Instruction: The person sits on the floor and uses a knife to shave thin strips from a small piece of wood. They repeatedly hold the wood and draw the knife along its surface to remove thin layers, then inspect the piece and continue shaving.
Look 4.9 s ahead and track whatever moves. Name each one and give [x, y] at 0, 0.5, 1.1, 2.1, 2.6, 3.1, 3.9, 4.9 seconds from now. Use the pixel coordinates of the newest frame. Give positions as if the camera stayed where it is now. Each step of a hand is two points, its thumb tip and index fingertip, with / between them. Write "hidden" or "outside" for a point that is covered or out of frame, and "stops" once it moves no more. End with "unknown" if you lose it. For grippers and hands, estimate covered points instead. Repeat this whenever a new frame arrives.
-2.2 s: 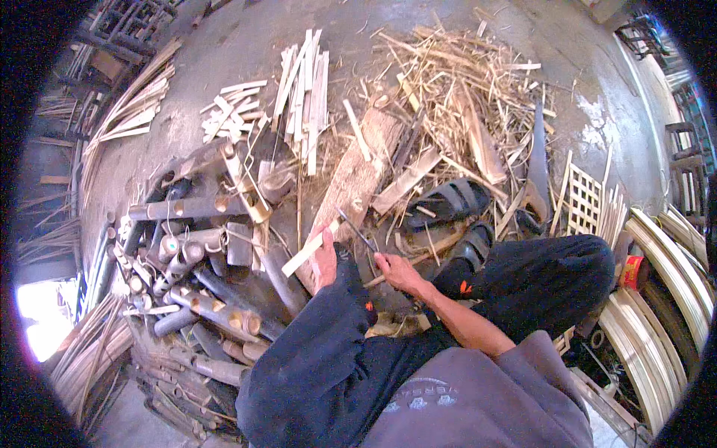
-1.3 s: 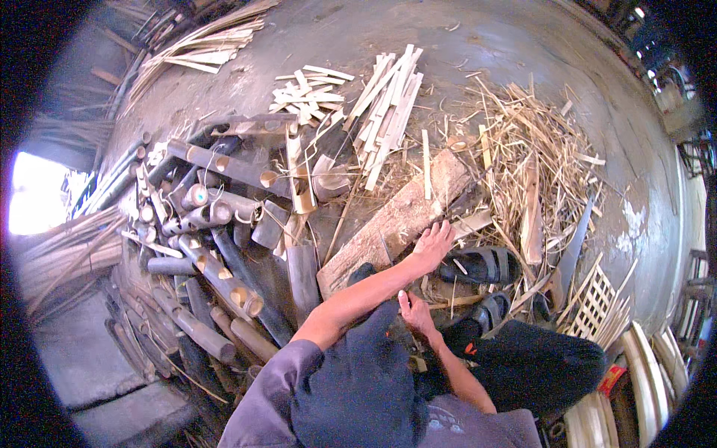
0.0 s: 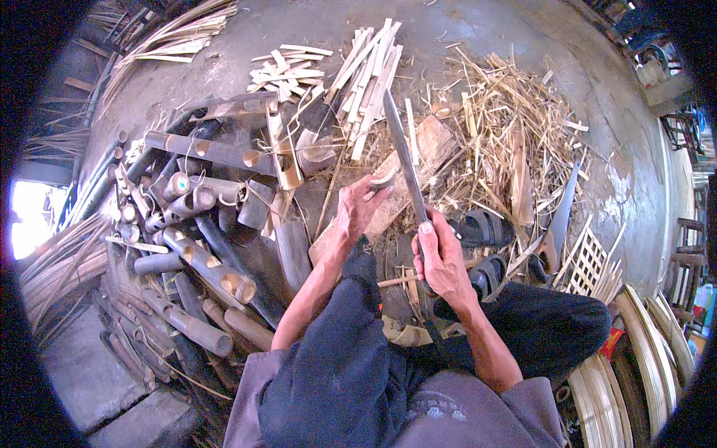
long knife: [406, 162] [386, 165] [388, 160] [359, 210] [364, 194] [371, 157] [354, 203] [352, 205]
wide split bamboo piece: [382, 181] [376, 199] [386, 203] [446, 180] stops
narrow bamboo strip: hidden hidden hidden [368, 193] [364, 203] [373, 235] [364, 192] [369, 194]
left hand: [390, 192]/[382, 182] [388, 195]/[386, 184] [384, 201]/[375, 182] [368, 226]/[365, 223] [354, 219]/[367, 219] [363, 228]/[374, 243] [358, 239]/[363, 239] [373, 224]/[377, 216]
right hand: [425, 226]/[417, 209] [404, 219]/[397, 210] [405, 216]/[407, 216] [408, 237]/[412, 222] [410, 225]/[419, 216] [415, 188]/[419, 178] [414, 213]/[419, 206] [405, 230]/[410, 220]

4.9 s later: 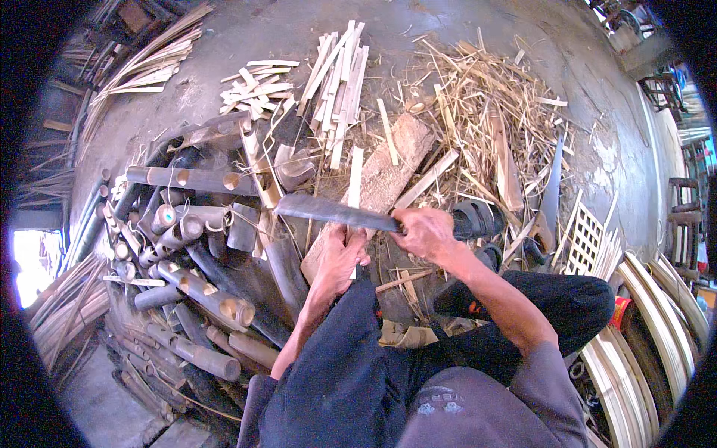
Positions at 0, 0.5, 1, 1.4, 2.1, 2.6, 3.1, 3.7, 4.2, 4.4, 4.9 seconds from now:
long knife: [339, 214] [351, 188] [427, 150] [349, 166] [454, 126] [412, 160] [432, 230] [396, 212] [400, 168] [406, 197] [389, 186]
narrow bamboo strip: [354, 202] [348, 208] [342, 238] [330, 223] [351, 226] [352, 209] [284, 209] [308, 229] [333, 208] [339, 204] [342, 203]
left hand: [362, 231]/[366, 223] [354, 234]/[354, 222] [347, 265]/[350, 254] [367, 217]/[358, 194] [340, 267]/[347, 247] [348, 264]/[355, 250] [302, 206]/[295, 192] [286, 212]/[289, 204] [329, 197]/[324, 183] [334, 198]/[321, 177] [341, 194]/[337, 184]
right hand: [396, 233]/[399, 222] [409, 212]/[413, 203] [434, 169]/[440, 168] [379, 211]/[384, 203] [451, 169]/[458, 166] [440, 183]/[447, 176] [423, 242]/[431, 246] [385, 213]/[384, 205] [413, 234]/[415, 208] [412, 256]/[416, 223] [400, 246]/[402, 212]

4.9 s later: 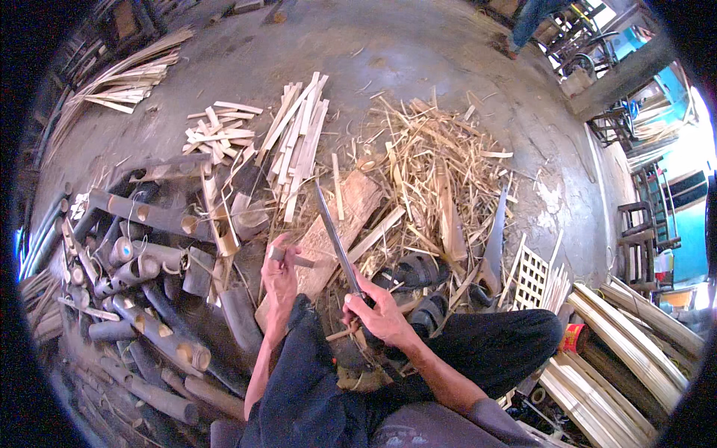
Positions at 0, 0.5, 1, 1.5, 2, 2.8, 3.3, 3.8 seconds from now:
long knife: [337, 244] [318, 242] [313, 242] [315, 239] [313, 238] [310, 232] [311, 232] [305, 236]
narrow bamboo strip: [291, 258] [313, 273] [321, 271] [324, 268] [323, 268] [326, 264] [326, 266] [322, 271]
left hand: [291, 249]/[287, 239] [321, 275]/[318, 269] [326, 277]/[324, 267] [329, 275]/[327, 265] [329, 277]/[329, 265] [329, 269]/[327, 256] [328, 276]/[325, 256] [324, 283]/[319, 270]
right hand: [348, 299]/[349, 268] [347, 283]/[338, 301] [341, 281]/[340, 303] [344, 281]/[342, 303] [338, 284]/[329, 277] [338, 286]/[333, 266] [339, 287]/[335, 266] [334, 297]/[330, 272]

